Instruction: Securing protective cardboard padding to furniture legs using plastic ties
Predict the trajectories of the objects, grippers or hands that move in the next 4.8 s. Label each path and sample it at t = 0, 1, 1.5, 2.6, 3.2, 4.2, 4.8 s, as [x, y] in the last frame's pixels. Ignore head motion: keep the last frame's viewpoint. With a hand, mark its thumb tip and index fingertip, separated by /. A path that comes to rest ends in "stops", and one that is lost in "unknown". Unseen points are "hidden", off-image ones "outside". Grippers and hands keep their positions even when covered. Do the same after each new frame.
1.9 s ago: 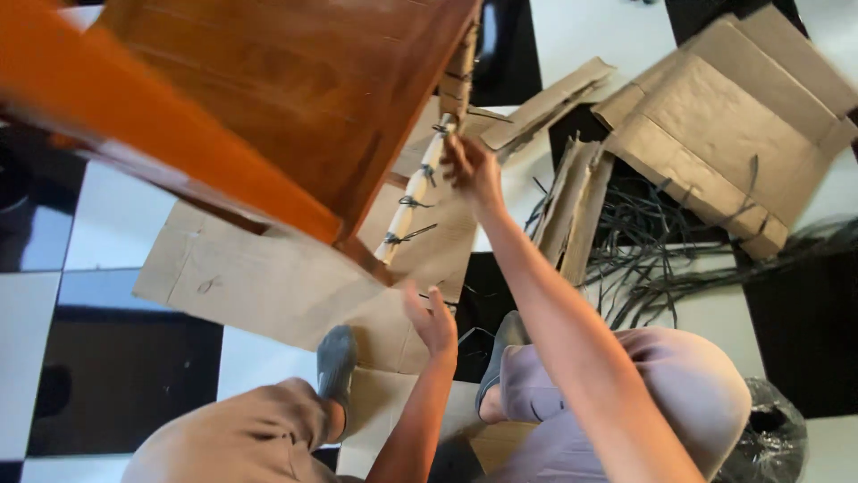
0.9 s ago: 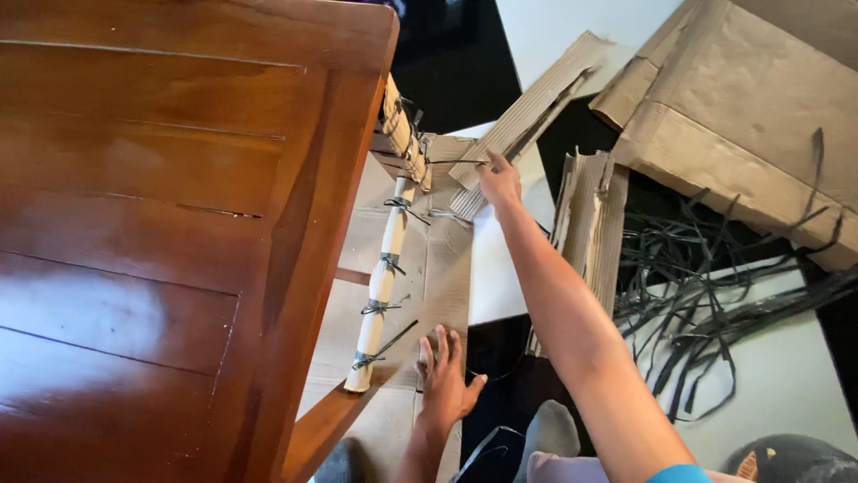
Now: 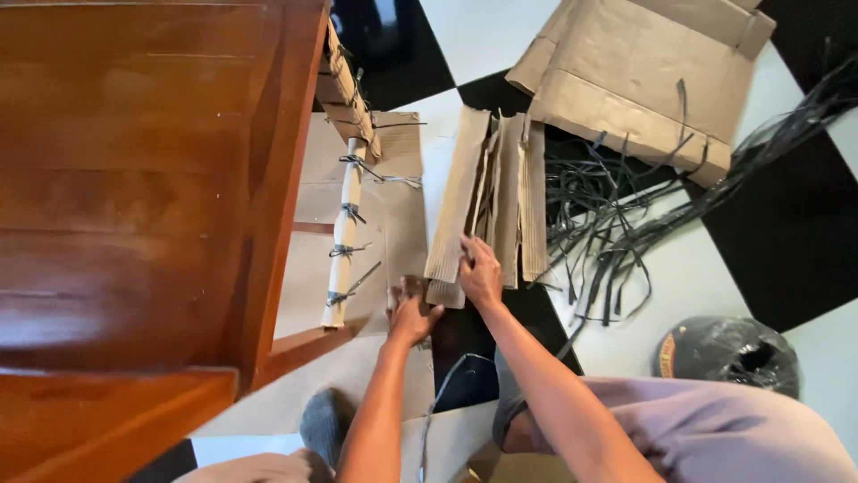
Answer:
bundle of corrugated cardboard strips: [459, 201] [424, 207] stops
folded corrugated cardboard pad: hidden [509, 185] [478, 205] [348, 303] [318, 344] [287, 344] [297, 332]
left hand: [445, 308]/[421, 283] [429, 327]/[424, 311] [423, 325]/[421, 311] [357, 325]/[343, 329] [320, 385]/[307, 388] [282, 363]/[248, 340] [307, 364]/[282, 353]
right hand: [462, 259]/[462, 241] [513, 263]/[508, 262] [459, 289]/[463, 286] [369, 305]/[359, 281] [326, 350]/[322, 328] [294, 352]/[285, 350] [318, 322]/[312, 314]

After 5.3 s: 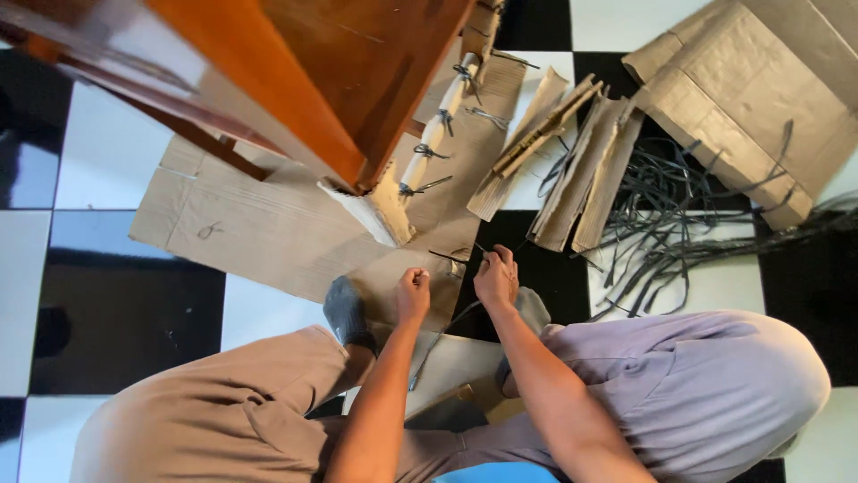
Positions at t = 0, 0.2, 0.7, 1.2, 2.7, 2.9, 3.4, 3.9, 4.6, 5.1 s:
black plastic tie: [485, 250] [491, 246] [489, 255] [437, 287] [336, 232] [327, 236] [308, 243] [282, 256] [327, 240] [293, 259]
left hand: [425, 273]/[425, 273] [440, 275]/[439, 274] [447, 254]/[450, 262] [426, 248]/[431, 250] [401, 201]/[356, 161] [404, 224]/[362, 168] [351, 182]/[355, 173] [361, 216]/[358, 208] [376, 208]/[369, 206] [382, 209]/[376, 210]
right hand: [485, 261]/[486, 253] [494, 279]/[492, 261] [455, 270]/[447, 264] [438, 272]/[439, 272] [359, 222]/[370, 180] [355, 223]/[365, 186] [369, 228]/[371, 192] [370, 212]/[386, 190] [422, 189]/[422, 185] [395, 212]/[395, 207]

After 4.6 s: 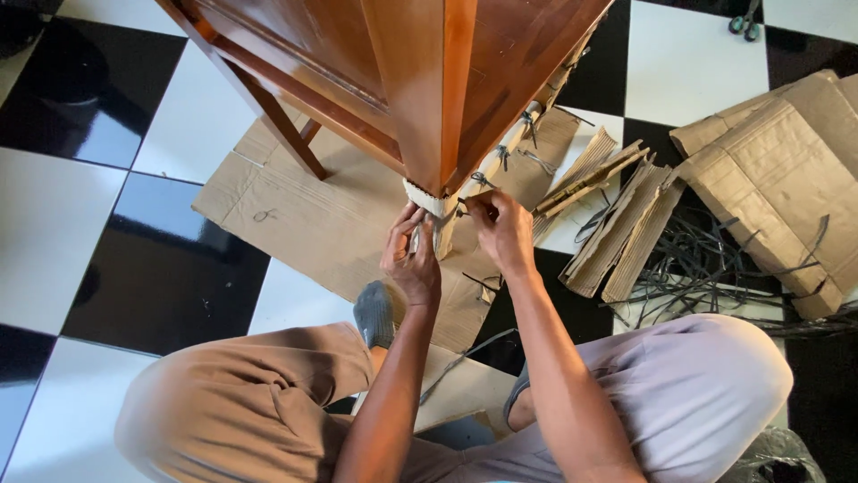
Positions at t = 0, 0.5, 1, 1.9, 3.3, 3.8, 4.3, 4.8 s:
black plastic tie: [449, 212] [436, 216] [430, 219] [432, 225] [420, 212] [423, 211] [425, 219] [430, 222]
left hand: [428, 217]/[422, 214] [434, 218]/[429, 218] [433, 229]/[429, 229] [413, 233]/[423, 225] [410, 220]/[419, 218] [422, 217]/[424, 220] [428, 231]/[425, 227] [420, 227]/[417, 234]
right hand: [469, 208]/[469, 205] [442, 225]/[443, 220] [438, 227]/[438, 226] [430, 229]/[436, 227] [431, 228]/[429, 227] [436, 225]/[433, 218] [437, 231]/[429, 223] [446, 227]/[447, 223]

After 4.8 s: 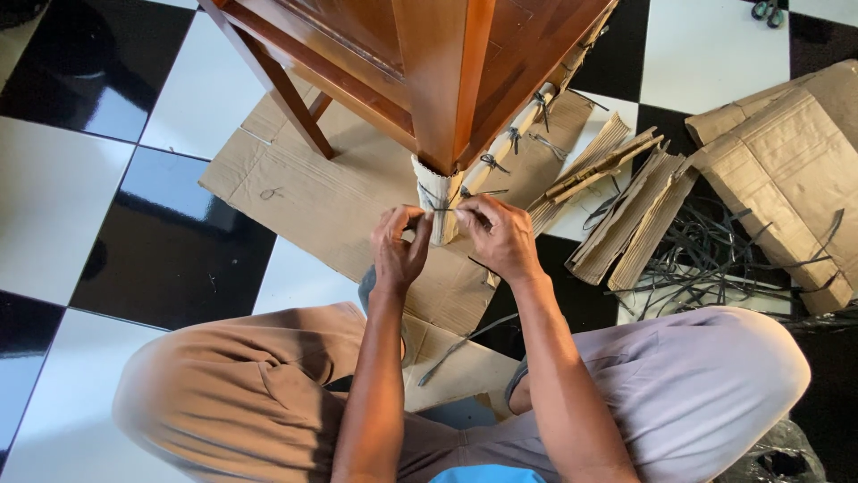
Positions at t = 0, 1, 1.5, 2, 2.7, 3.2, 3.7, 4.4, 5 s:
black plastic tie: [464, 342] [464, 342] [464, 342] [464, 342] [464, 342] [464, 342] [464, 342] [464, 342] [472, 322]
left hand: [430, 212]/[427, 220] [437, 224]/[435, 228] [432, 213]/[428, 226] [440, 207]/[438, 208] [442, 205]/[440, 207] [441, 212]/[436, 200] [431, 202]/[428, 201] [429, 187]/[425, 188] [465, 239]/[465, 254]
right hand: [457, 213]/[458, 210] [459, 218]/[452, 210] [441, 216]/[437, 208] [447, 213]/[438, 214] [453, 214]/[449, 205] [451, 217]/[440, 213] [454, 211]/[457, 207] [464, 213]/[469, 211] [496, 316]/[491, 306]

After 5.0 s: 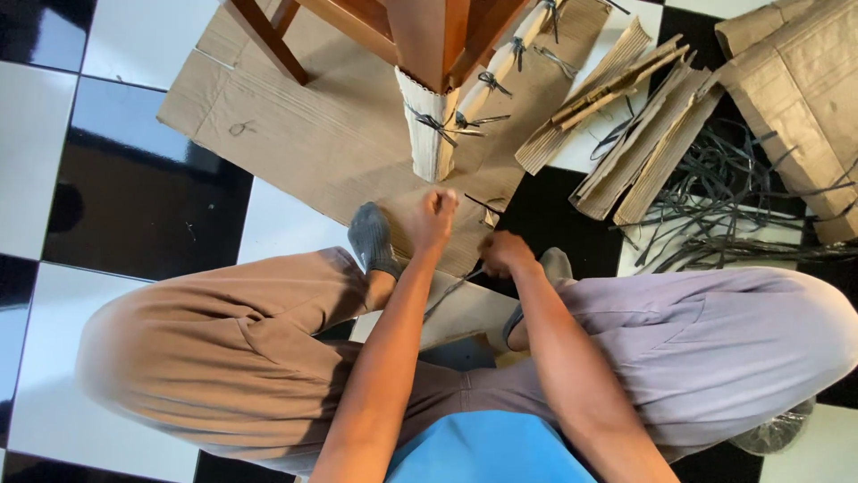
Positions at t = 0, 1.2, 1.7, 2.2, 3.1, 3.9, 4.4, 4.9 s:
black plastic tie: [464, 279] [454, 218] [451, 201] [451, 152] [405, 155] [431, 174] [435, 184] [433, 181]
left hand: [454, 193]/[455, 209] [449, 193]/[452, 201] [472, 226]/[466, 232] [391, 141]/[396, 146] [391, 159]/[398, 167] [431, 172]/[429, 175] [440, 182]/[440, 185] [443, 179]/[438, 182]
right hand: [488, 272]/[483, 262] [454, 230]/[456, 219] [455, 206]/[456, 197] [500, 148]/[503, 147] [464, 156]/[461, 154] [449, 171]/[446, 169] [441, 174]/[438, 174] [437, 166]/[442, 174]

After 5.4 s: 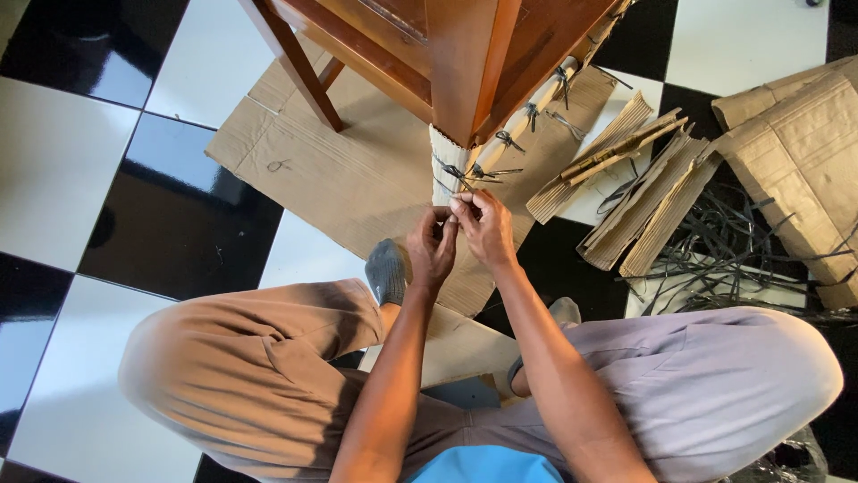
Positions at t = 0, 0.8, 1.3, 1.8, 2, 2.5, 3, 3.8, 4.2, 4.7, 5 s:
left hand: [452, 217]/[456, 216] [435, 197]/[438, 202] [441, 203]/[442, 200] [449, 215]/[441, 213] [442, 216]/[432, 220] [431, 205]/[426, 223] [426, 191]/[418, 203] [439, 214]/[437, 226] [446, 210]/[444, 224] [443, 201]/[439, 206] [443, 197]/[440, 204]
right hand: [451, 201]/[451, 199] [452, 207]/[446, 208] [456, 206]/[454, 201] [456, 210]/[447, 204] [456, 213]/[446, 205] [456, 211]/[453, 205] [471, 203]/[466, 200] [457, 207]/[453, 200] [443, 217]/[436, 202] [448, 209]/[446, 210] [450, 210]/[446, 207]

